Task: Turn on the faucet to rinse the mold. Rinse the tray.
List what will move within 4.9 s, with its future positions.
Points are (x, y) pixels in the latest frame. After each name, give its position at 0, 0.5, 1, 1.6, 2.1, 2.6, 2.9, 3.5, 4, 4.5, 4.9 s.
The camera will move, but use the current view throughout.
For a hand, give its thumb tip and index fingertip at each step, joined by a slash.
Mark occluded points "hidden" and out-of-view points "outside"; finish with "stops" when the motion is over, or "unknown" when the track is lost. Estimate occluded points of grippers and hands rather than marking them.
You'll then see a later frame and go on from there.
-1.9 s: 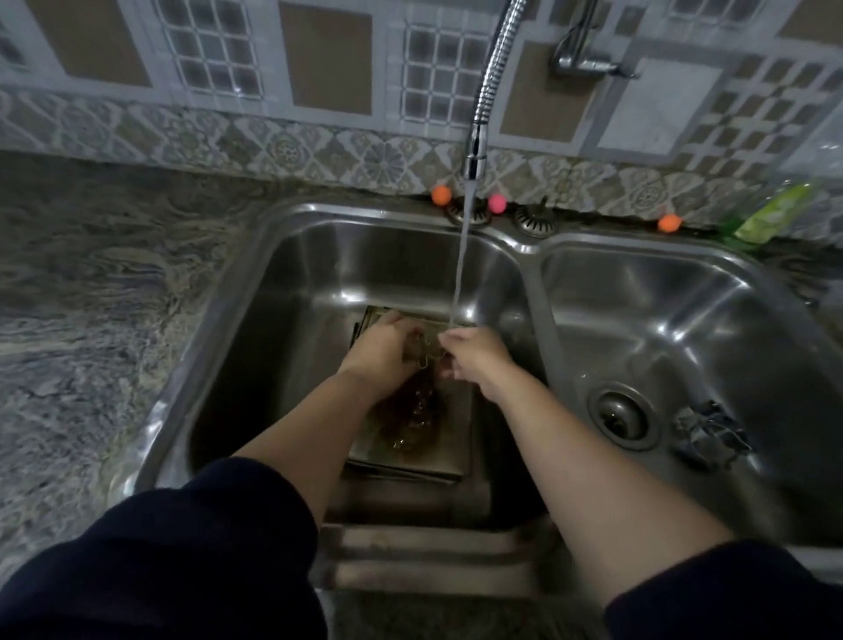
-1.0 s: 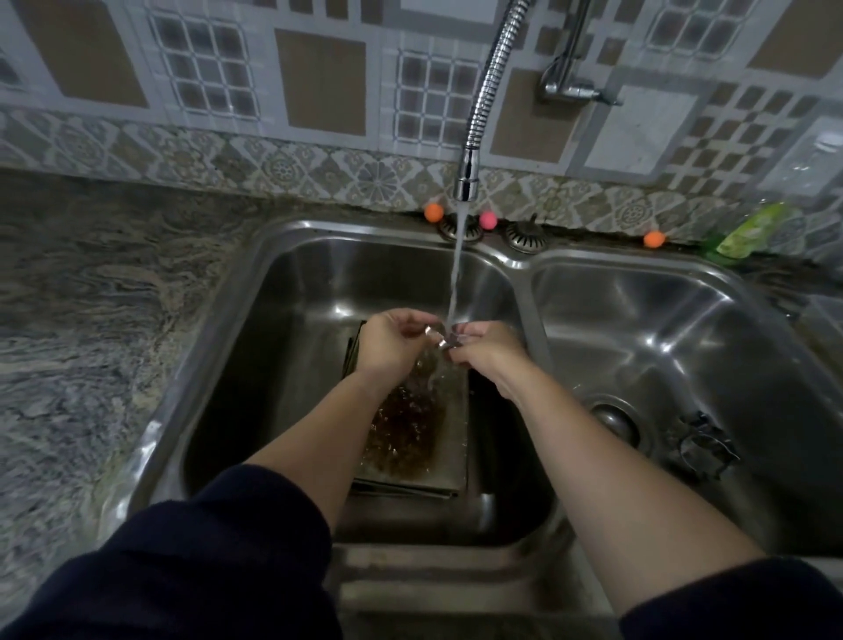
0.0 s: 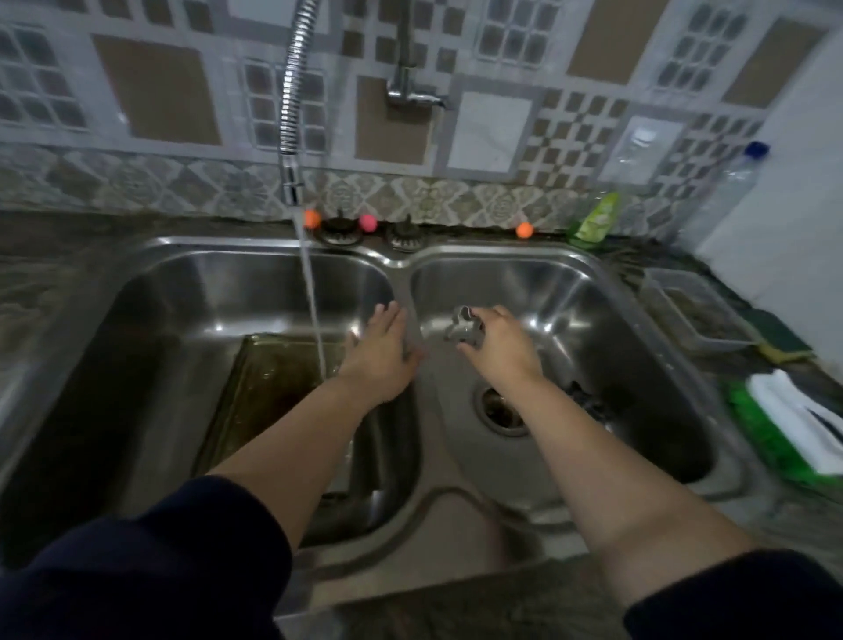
small metal cookie-cutter mold: (465, 327) (592, 395) (581, 388) (597, 406) stops
stained metal baking tray: (274, 402) (274, 402) (274, 402) (274, 402) (274, 402) (274, 402) (274, 402) (274, 402) (283, 411) (271, 399) (255, 392)
left hand: (423, 342)/(401, 303) (451, 366)/(413, 316) (445, 363)/(414, 316) (345, 389)/(336, 363) (249, 406)/(230, 366) (238, 403)/(241, 361) (234, 403)/(238, 362) (245, 394)/(242, 370) (239, 396)/(247, 367) (243, 364)/(249, 335) (228, 351)/(227, 315)
right hand: (460, 342)/(471, 310) (603, 407)/(603, 404) (592, 399)/(586, 378) (378, 362)/(376, 336) (318, 410)/(346, 365) (317, 407)/(343, 364) (316, 406)/(341, 364) (310, 403)/(337, 362) (314, 397)/(336, 362) (306, 403)/(324, 367) (255, 340)/(268, 304)

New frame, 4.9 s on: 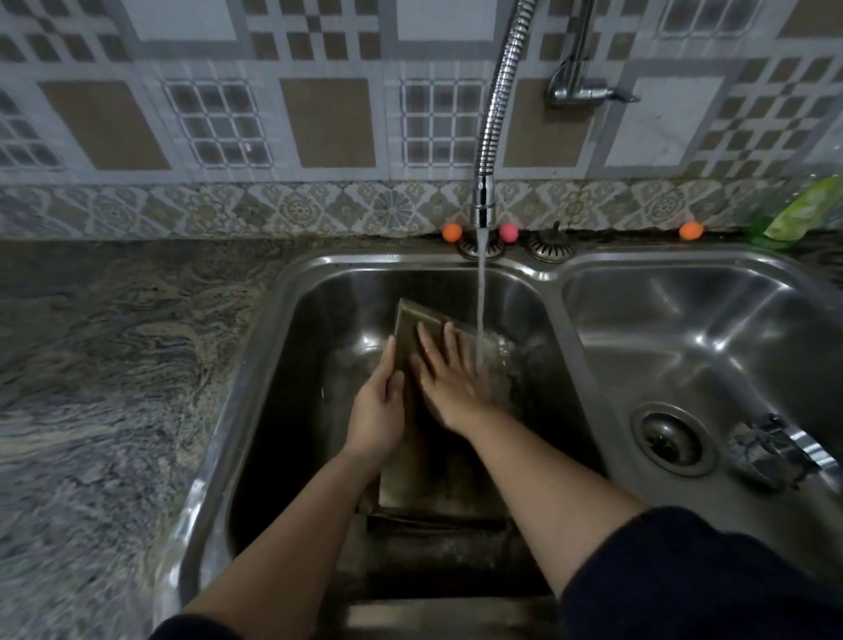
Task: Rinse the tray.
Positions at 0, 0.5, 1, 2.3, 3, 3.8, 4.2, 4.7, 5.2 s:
stained metal baking tray: (437, 420) (444, 329) (457, 355) (614, 294) (700, 418) (671, 439) (653, 444) stops
stained metal baking tray: hidden (441, 450) (441, 450) (441, 450) (441, 450) (441, 450) (441, 450) (441, 450) (433, 434)
left hand: (394, 371)/(390, 334) (405, 329)/(409, 263) (492, 358)/(499, 315) (532, 293)/(521, 226) (641, 410)/(591, 357) (637, 408)/(591, 353) (587, 407)/(559, 370) (388, 434)/(363, 410) (383, 405)/(375, 389)
right hand: (414, 358)/(422, 321) (518, 264)/(452, 299) (503, 284)/(525, 244) (624, 295)/(702, 234) (708, 400)/(735, 365) (661, 445)/(676, 390) (600, 356)/(599, 323) (466, 431)/(468, 382) (450, 443)/(455, 402)

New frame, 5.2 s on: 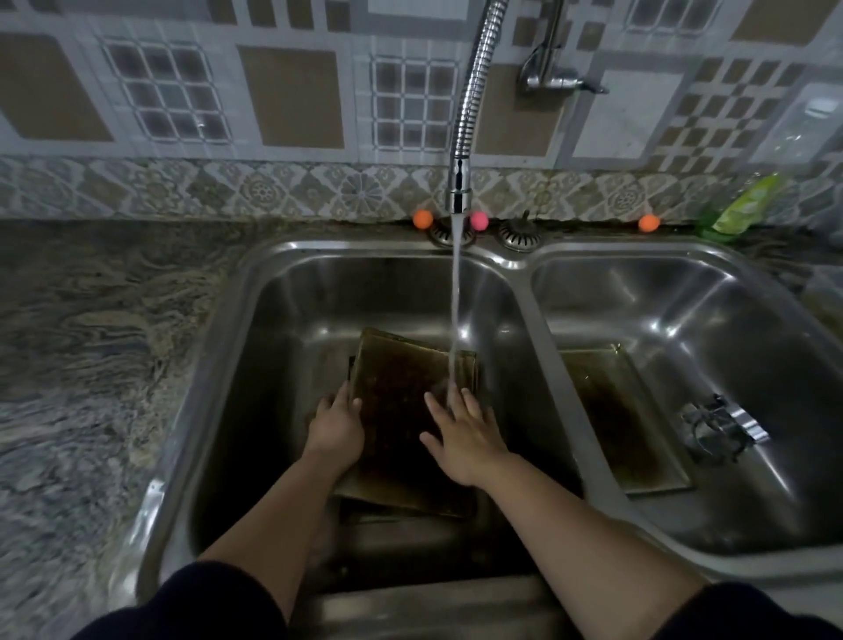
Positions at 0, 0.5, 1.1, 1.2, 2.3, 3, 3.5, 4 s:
stained metal baking tray: (406, 422) (396, 388) (410, 396) (433, 392) (488, 319) (465, 332) (439, 330) (556, 275)
left hand: (354, 395)/(345, 379) (345, 364)/(329, 327) (359, 381)/(347, 347) (404, 388)/(388, 352) (468, 354)/(469, 295) (418, 291)/(395, 266) (460, 375)/(442, 301) (509, 245)/(516, 217)
right hand: (422, 431)/(427, 390) (382, 336)/(383, 307) (431, 369)/(445, 323) (447, 368)/(465, 313) (497, 215)/(479, 252) (495, 270)/(513, 205) (494, 264)/(511, 222) (602, 266)/(645, 217)

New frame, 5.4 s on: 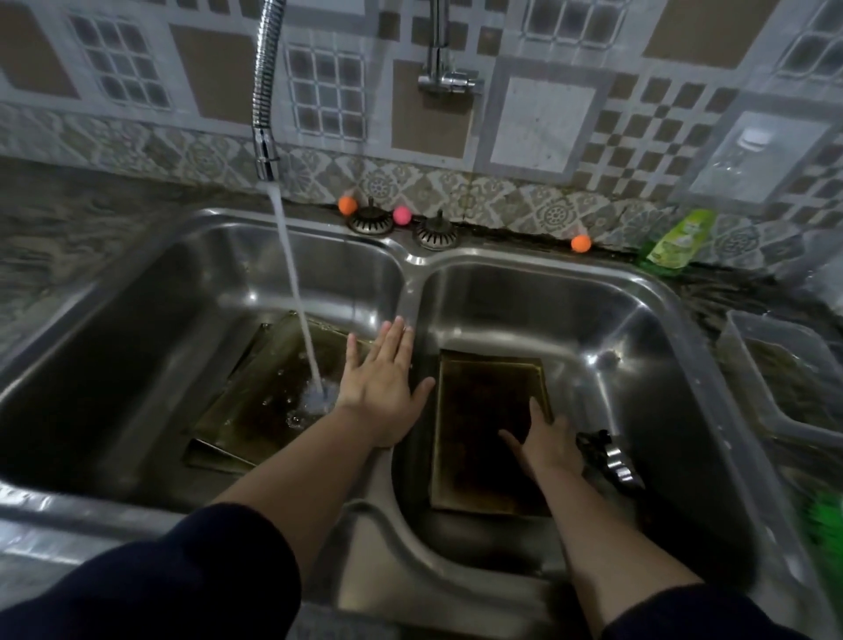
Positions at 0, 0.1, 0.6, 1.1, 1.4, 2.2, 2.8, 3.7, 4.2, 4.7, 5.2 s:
stained metal baking tray: (279, 393) (279, 393) (279, 393) (279, 393) (277, 390) (263, 364) (225, 313) (210, 318) (247, 290) (217, 275) (383, 234)
left hand: (430, 370)/(408, 320) (430, 371)/(408, 321) (365, 377)/(372, 341) (265, 371)/(267, 340) (273, 387)/(265, 346) (292, 340)/(306, 312) (224, 322)/(182, 237) (258, 317)/(286, 284) (224, 299)/(250, 282) (185, 263)/(209, 251) (331, 212)/(367, 233)
right hand: (502, 426)/(537, 393) (502, 428)/(534, 394) (384, 321)/(405, 295) (324, 371)/(354, 344) (312, 371)/(355, 351) (308, 334)/(348, 294) (302, 287)/(354, 246) (313, 264)/(334, 251) (308, 245)/(357, 225) (349, 259)/(396, 249) (466, 244)/(532, 203)

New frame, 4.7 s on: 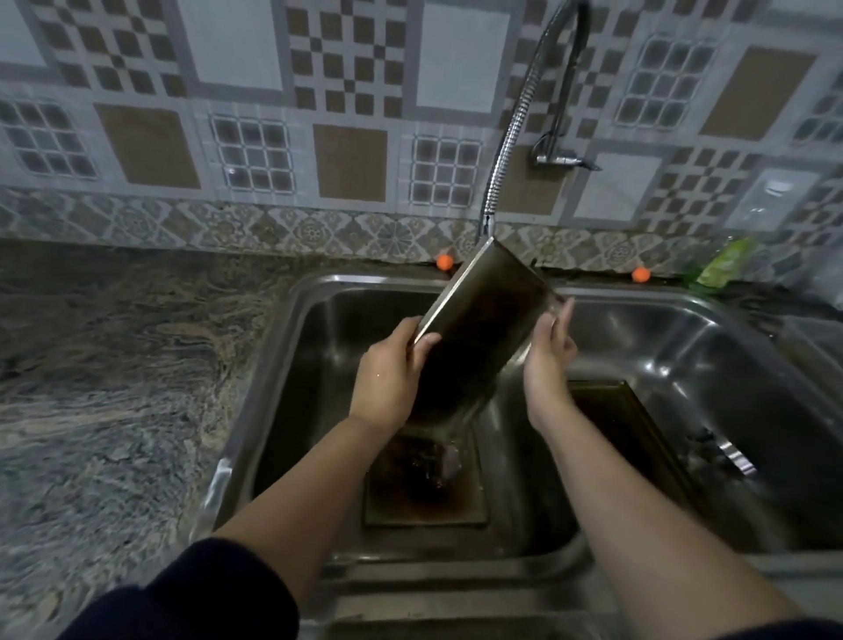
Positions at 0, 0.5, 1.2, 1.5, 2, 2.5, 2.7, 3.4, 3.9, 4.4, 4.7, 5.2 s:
stained metal baking tray: (474, 337) (647, 291) (639, 437) (626, 445) (621, 426) stops
stained metal baking tray: (424, 468) (424, 468) (424, 468) (424, 468) (424, 468) (424, 468) (424, 468) (425, 438) (439, 415) (472, 373) (453, 378) (449, 345)
left hand: (433, 330)/(431, 317) (577, 275)/(579, 288) (590, 413)/(559, 371) (600, 413)/(561, 370) (590, 411)/(565, 375) (417, 427)/(400, 403) (415, 438)/(395, 409) (425, 448)/(388, 408) (442, 405)/(424, 379) (460, 392)/(449, 356) (407, 343)/(386, 335) (451, 348)/(438, 335)
right hand: (549, 310)/(571, 298) (657, 289)/(697, 253) (655, 421)/(671, 393) (636, 439)/(655, 405) (587, 360)/(588, 340) (452, 420)/(465, 390) (450, 426)/(464, 398) (441, 414)/(462, 389) (463, 382)/(473, 349) (513, 344)/(532, 307) (495, 346)/(510, 311) (507, 265)/(479, 306)

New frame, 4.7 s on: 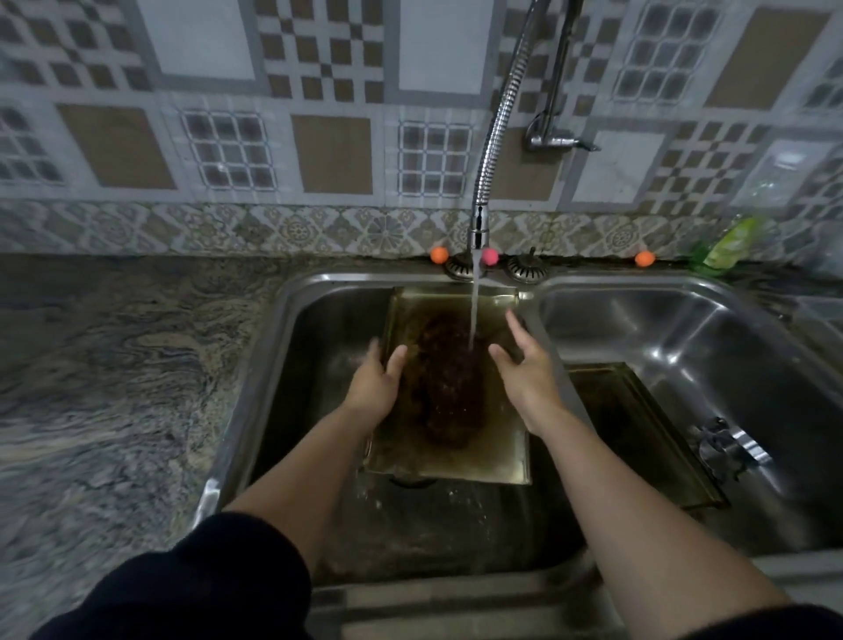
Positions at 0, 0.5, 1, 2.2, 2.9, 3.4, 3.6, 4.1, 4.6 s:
stained metal baking tray: (450, 383) (441, 346) (458, 340) (650, 227) (596, 401) (571, 435) (579, 430) stops
left hand: (401, 344)/(379, 336) (446, 349)/(433, 336) (483, 312)/(483, 287) (638, 176)/(630, 159) (606, 418)/(565, 370) (603, 409)/(563, 367) (610, 411)/(564, 369) (587, 215)/(597, 143) (523, 149)/(508, 62)
right hand: (494, 344)/(509, 306) (503, 258)/(476, 302) (484, 298)/(511, 258) (746, 229)/(781, 190) (673, 405)/(701, 367) (645, 441)/(664, 396) (651, 427)/(665, 386) (609, 253)/(615, 204) (599, 149)/(598, 129)

